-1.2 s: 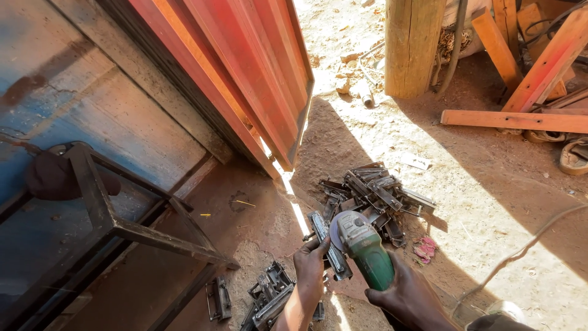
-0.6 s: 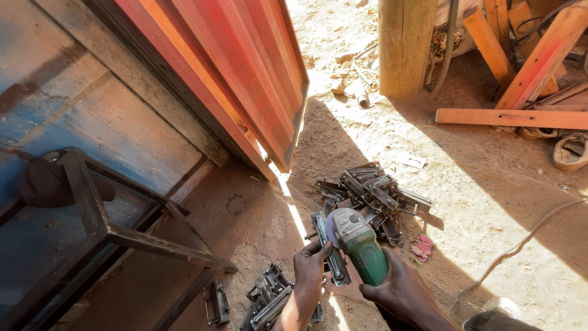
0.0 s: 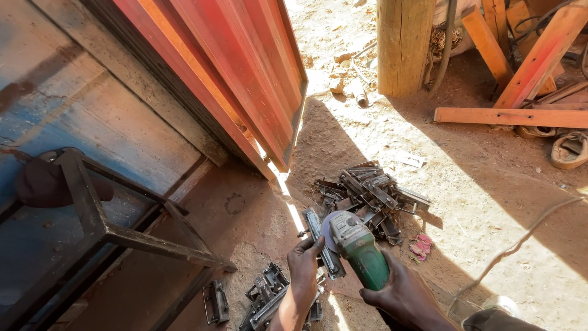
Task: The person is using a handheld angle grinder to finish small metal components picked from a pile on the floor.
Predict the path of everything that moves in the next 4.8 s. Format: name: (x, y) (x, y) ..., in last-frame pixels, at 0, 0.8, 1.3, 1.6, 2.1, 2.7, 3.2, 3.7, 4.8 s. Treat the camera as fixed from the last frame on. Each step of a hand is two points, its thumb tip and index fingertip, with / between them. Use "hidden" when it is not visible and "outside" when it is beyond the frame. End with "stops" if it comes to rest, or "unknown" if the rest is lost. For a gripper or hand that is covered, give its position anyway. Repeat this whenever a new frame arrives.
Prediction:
green angle grinder: (363, 255) (360, 260) (374, 247) (385, 239) (366, 246) (356, 251) (355, 247) (364, 232) (377, 237)
metal sliding bolt latch: (323, 244) (311, 237) (310, 244) (301, 241) (308, 237) (307, 239) (310, 241) (322, 244) (321, 270)
left hand: (323, 240)/(322, 237) (311, 235)/(312, 235) (299, 241)/(305, 240) (283, 229)/(291, 245) (289, 233)/(298, 239) (288, 237)/(291, 243) (293, 237)/(295, 242) (305, 235)/(320, 245) (318, 248)/(324, 256)
right hand: (359, 292)/(371, 249) (358, 298)/(367, 262) (368, 285)/(380, 248) (379, 277)/(387, 252) (361, 283)/(370, 249) (351, 289)/(361, 250) (352, 284)/(361, 249) (357, 269)/(373, 235) (376, 278)/(389, 237)

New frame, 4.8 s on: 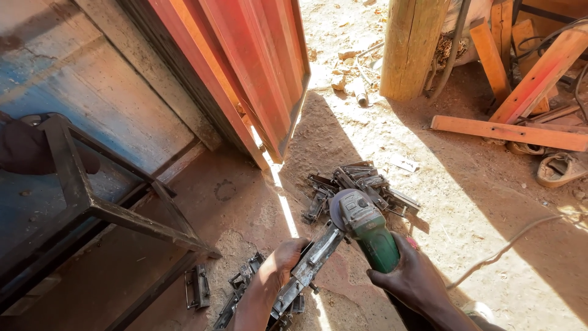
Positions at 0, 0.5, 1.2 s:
green angle grinder: (372, 234) (373, 234) (387, 234)
left hand: (310, 240)/(314, 249) (312, 237)/(315, 251) (300, 236)/(302, 246)
right hand: (367, 274)/(383, 235) (367, 273)/(382, 236) (377, 267)/(392, 239)

